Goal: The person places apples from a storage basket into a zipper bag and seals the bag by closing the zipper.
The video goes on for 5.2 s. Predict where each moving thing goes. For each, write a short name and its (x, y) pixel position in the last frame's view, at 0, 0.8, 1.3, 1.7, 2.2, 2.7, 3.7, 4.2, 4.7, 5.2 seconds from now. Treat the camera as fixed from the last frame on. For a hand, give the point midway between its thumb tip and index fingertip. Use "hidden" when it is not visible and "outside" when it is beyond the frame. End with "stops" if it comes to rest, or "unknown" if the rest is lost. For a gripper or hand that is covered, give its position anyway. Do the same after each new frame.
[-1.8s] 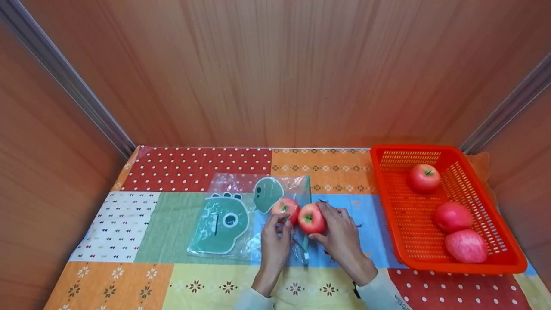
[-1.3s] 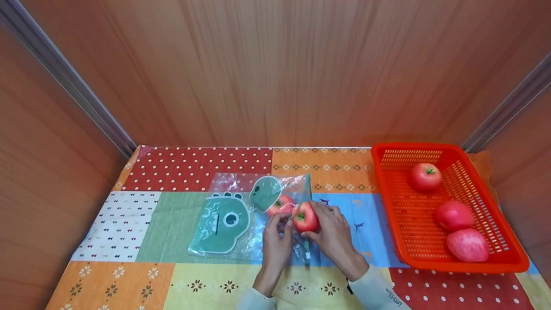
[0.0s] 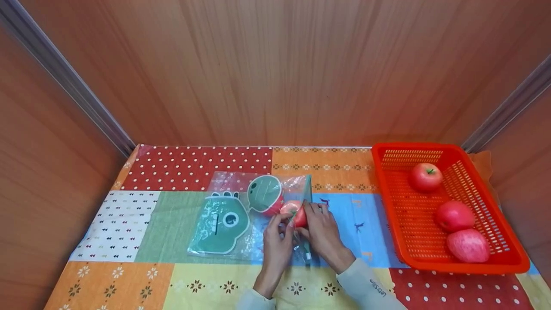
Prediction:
right hand: (295, 215) (291, 210) (290, 207) (290, 207) (304, 211) (333, 213) (398, 197) (413, 189) (418, 184) (420, 181)

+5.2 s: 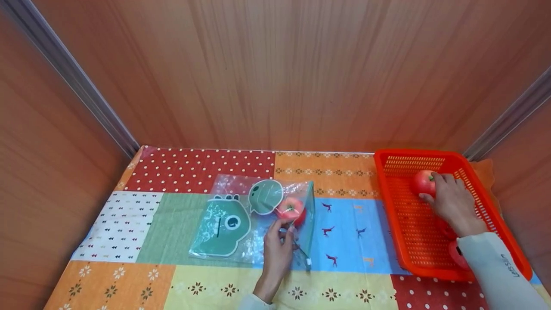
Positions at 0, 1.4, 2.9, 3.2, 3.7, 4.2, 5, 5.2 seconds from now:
red-yellow apple: (425, 183) (425, 182) (422, 191) (421, 192) (421, 194) (417, 197) (413, 202) (413, 202)
right hand: (422, 188) (418, 183) (410, 188) (411, 190) (408, 196) (406, 199) stops

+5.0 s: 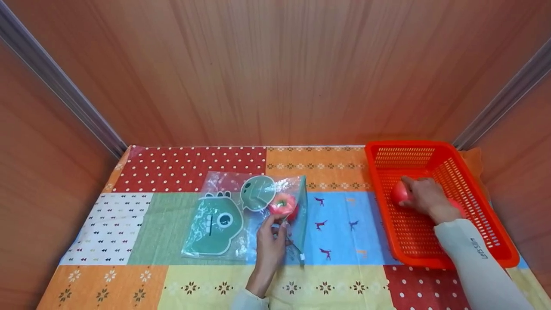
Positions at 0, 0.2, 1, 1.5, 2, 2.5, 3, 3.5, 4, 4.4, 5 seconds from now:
red-yellow apple: (404, 193) (404, 194) (407, 193) (405, 190) (401, 188) (388, 189) (363, 199) (340, 212) (323, 217) (316, 219) (309, 218)
right hand: (394, 192) (395, 193) (401, 193) (398, 192) (396, 191) (381, 194) (356, 205) (331, 218) (314, 222) (307, 224) (300, 222)

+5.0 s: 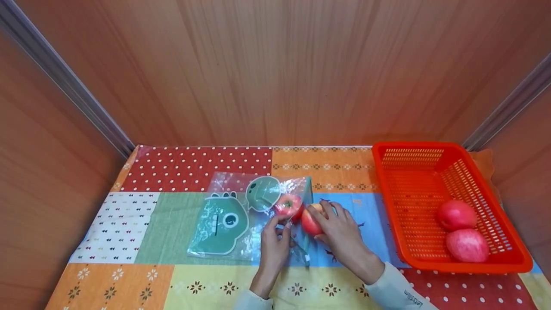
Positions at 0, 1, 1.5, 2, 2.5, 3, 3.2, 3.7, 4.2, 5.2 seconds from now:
red-yellow apple: (288, 206) (284, 203) (282, 200) (279, 199) (276, 197) stops
red-yellow apple: (314, 220) (305, 218) (302, 217) (299, 215) (297, 214) (293, 213) stops
right hand: (306, 223) (297, 221) (294, 220) (290, 219) (287, 219) (285, 214) (285, 216) (297, 221) (322, 225) (375, 221)

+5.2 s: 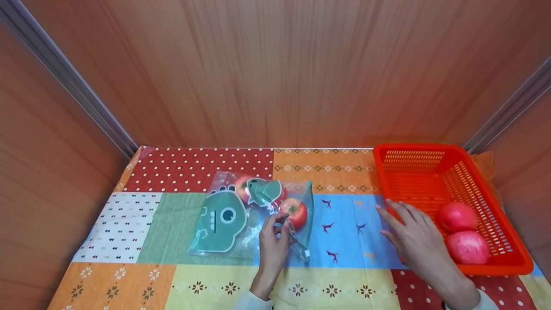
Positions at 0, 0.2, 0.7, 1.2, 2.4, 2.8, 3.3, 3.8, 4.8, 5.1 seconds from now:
deep red apple: (457, 218) (457, 218) (457, 218) (457, 218) (455, 217) (453, 217) (447, 217) (436, 218) (430, 215) (430, 212)
right hand: (375, 222) (386, 221) (408, 218) (427, 213) (455, 218) (456, 218) (449, 216) (436, 215) (426, 217) (423, 215)

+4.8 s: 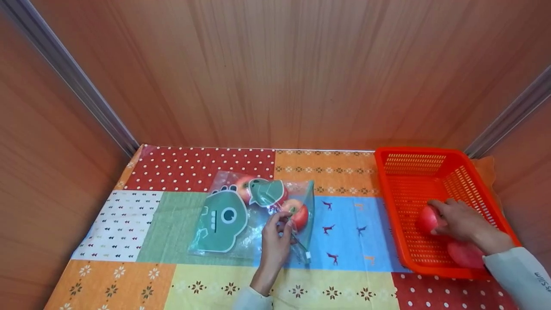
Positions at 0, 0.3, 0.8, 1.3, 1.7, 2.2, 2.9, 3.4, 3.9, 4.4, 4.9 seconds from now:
deep red apple: (431, 219) (431, 216) (429, 211) (429, 206) (421, 201) (396, 204) (369, 218) (352, 226) (341, 226) (330, 225) (321, 224)
right hand: (427, 221) (425, 218) (422, 214) (423, 211) (413, 207) (389, 210) (362, 223) (347, 233) (334, 231) (322, 228) (314, 226)

